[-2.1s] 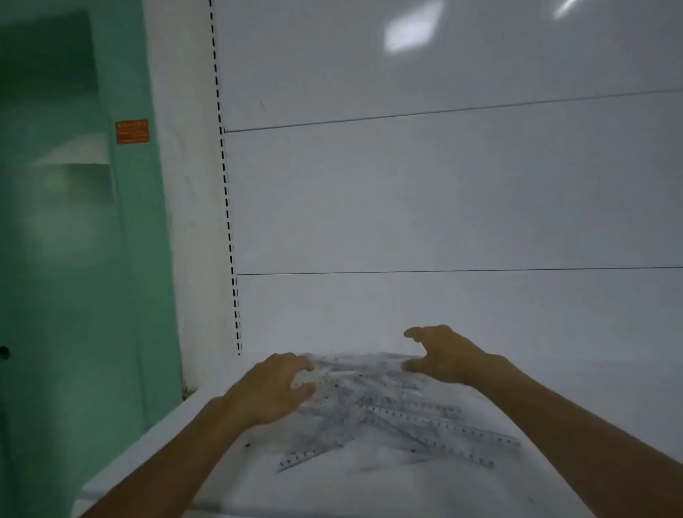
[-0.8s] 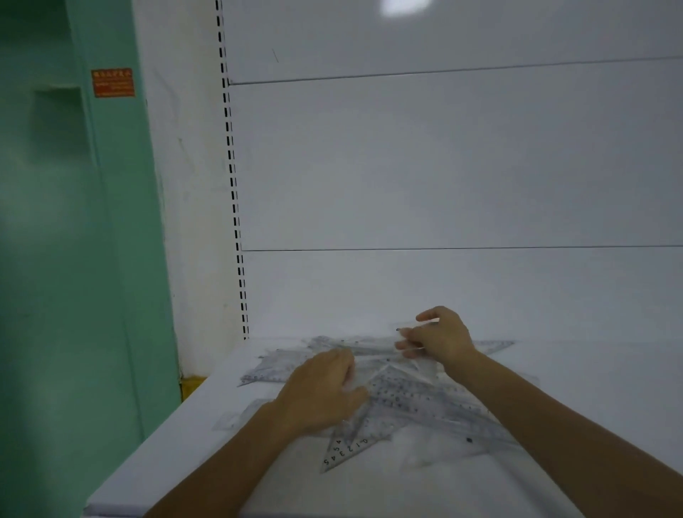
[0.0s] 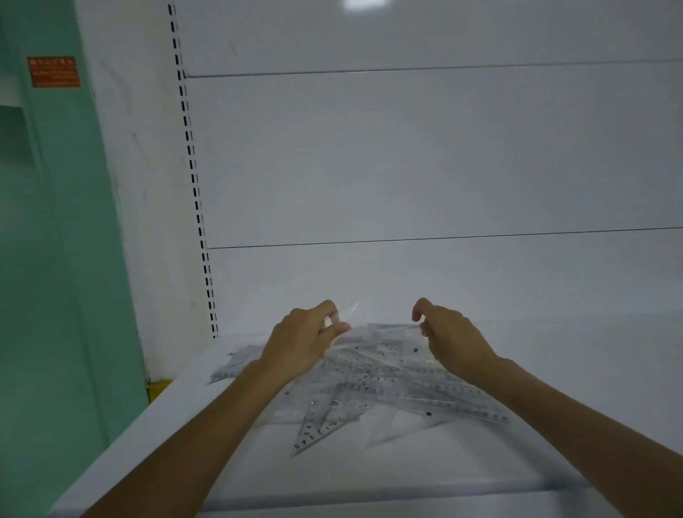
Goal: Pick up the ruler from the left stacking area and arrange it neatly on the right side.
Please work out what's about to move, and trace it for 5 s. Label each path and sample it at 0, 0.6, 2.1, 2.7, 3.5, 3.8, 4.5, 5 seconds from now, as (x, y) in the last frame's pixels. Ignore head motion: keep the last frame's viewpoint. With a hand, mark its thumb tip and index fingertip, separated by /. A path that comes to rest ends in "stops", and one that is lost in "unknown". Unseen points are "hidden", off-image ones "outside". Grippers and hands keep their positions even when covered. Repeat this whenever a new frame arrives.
clear triangle ruler: (340, 318) (583, 351) outside outside outside outside outside outside
clear triangle ruler: (418, 329) (592, 354) outside outside outside outside hidden hidden
left hand: (347, 319)/(337, 324) (538, 361)/(539, 319) outside outside outside outside outside outside
right hand: (433, 326)/(417, 317) (612, 366)/(606, 330) outside outside outside outside outside outside

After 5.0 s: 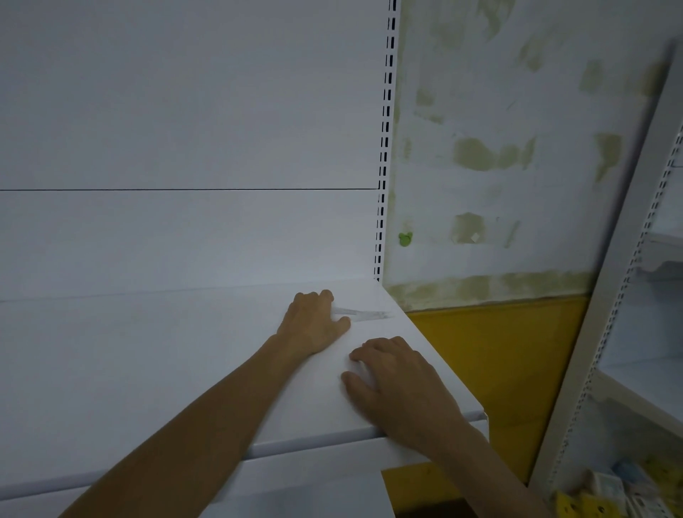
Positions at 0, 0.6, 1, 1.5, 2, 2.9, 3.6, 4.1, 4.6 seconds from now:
clear triangle ruler: (355, 314) (358, 316) (359, 315) (367, 321) hidden hidden hidden hidden hidden
left hand: (345, 313)/(329, 300) (352, 320)/(340, 309) (352, 314)/(341, 306) (225, 307)/(224, 298) outside outside outside outside outside
right hand: (337, 363)/(341, 343) (336, 364)/(343, 348) (339, 364)/(343, 344) (270, 323)/(274, 302) outside outside outside outside outside

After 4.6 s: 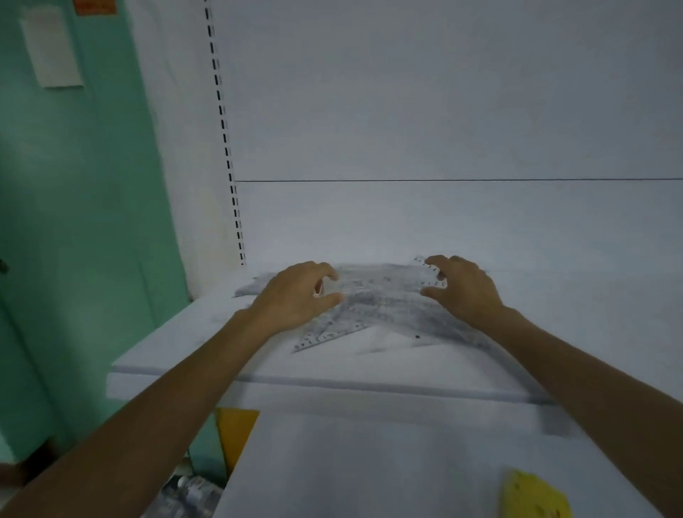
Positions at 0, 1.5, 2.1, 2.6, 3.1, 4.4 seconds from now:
clear triangle ruler: (429, 273) outside outside outside outside outside
clear straight ruler: (361, 284) outside outside outside outside hidden
left hand: (345, 294)/(339, 277) outside outside outside outside outside
right hand: (418, 286)/(425, 258) outside outside outside outside outside

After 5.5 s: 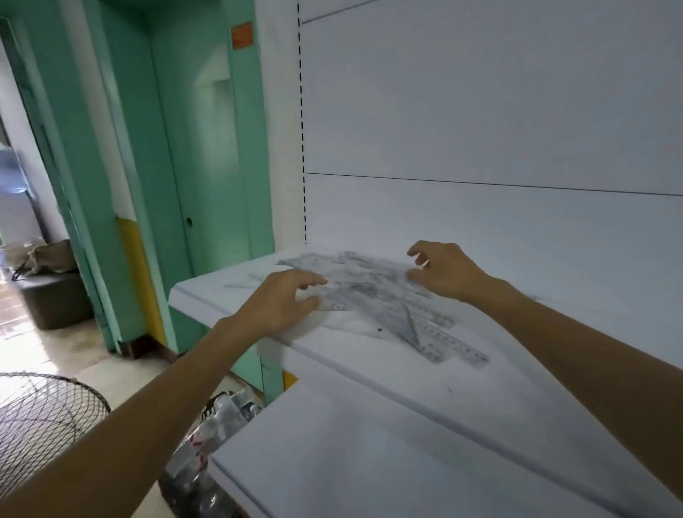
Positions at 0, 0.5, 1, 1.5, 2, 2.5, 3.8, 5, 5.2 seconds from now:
clear triangle ruler: hidden hidden (388, 274) (459, 283) outside outside outside hidden hidden
clear triangle ruler: hidden hidden (339, 264) (391, 276) (623, 354) outside outside outside outside
left hand: (318, 295)/(327, 279) (339, 283)/(344, 263) (334, 269)/(340, 249) (377, 282)/(384, 261) (626, 373)/(627, 340) outside outside unknown
right hand: (404, 270)/(407, 252) (378, 274)/(397, 266) (382, 281)/(392, 261) (466, 287)/(471, 272) outside outside outside unknown

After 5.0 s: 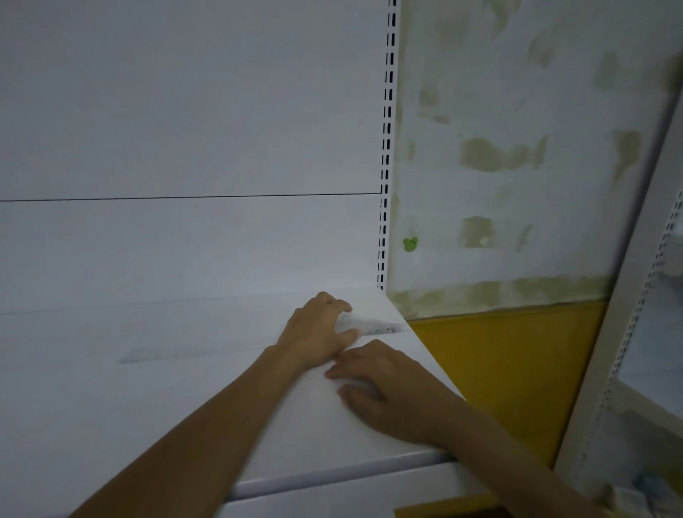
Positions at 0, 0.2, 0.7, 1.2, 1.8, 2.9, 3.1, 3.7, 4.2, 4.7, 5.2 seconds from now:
clear straight ruler: hidden hidden hidden hidden hidden outside outside outside outside (113, 346) (191, 328)
clear straight ruler: hidden hidden hidden hidden hidden outside outside outside outside (113, 349) (168, 338)
left hand: (359, 326)/(354, 303) (360, 329)/(354, 309) (206, 317)/(203, 297) outside outside outside outside outside outside outside (34, 374)/(61, 338)
right hand: (333, 380)/(317, 359) (334, 380)/(317, 362) (224, 337)/(222, 310) outside outside outside outside outside outside (97, 370)/(148, 340) (190, 356)/(218, 319)

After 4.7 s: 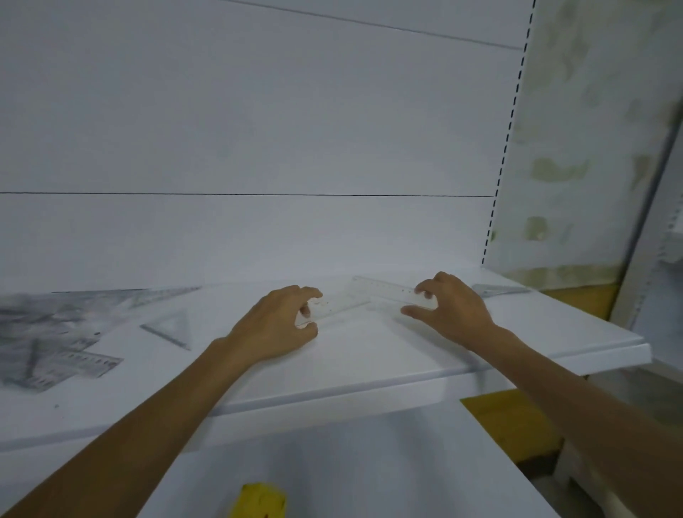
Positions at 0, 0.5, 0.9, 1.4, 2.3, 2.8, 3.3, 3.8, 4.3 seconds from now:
clear straight ruler: (392, 293) (422, 284) (399, 297) (405, 301) (449, 299) (449, 299) hidden hidden hidden
clear straight ruler: (335, 305) (366, 299) (357, 289) (357, 289) (418, 302) (415, 302) (415, 302) hidden hidden
clear triangle ruler: (171, 328) (171, 328) (171, 328) (171, 328) (171, 328) (171, 328) (171, 328) (148, 330) (169, 317)
left hand: (317, 317)/(323, 289) (354, 309)/(355, 288) (361, 301)/(354, 288) (371, 301)/(360, 287) (427, 300)/(422, 289) (421, 284)/(415, 276) (181, 346)/(180, 338) outside (28, 351)/(18, 308)
right hand: (402, 304)/(413, 288) (436, 300)/(439, 279) (424, 301)/(416, 286) (429, 301)/(420, 293) (452, 325)/(438, 313) (452, 325)/(438, 314) (264, 314)/(260, 303) (144, 328)/(162, 324) (154, 323)/(132, 291)

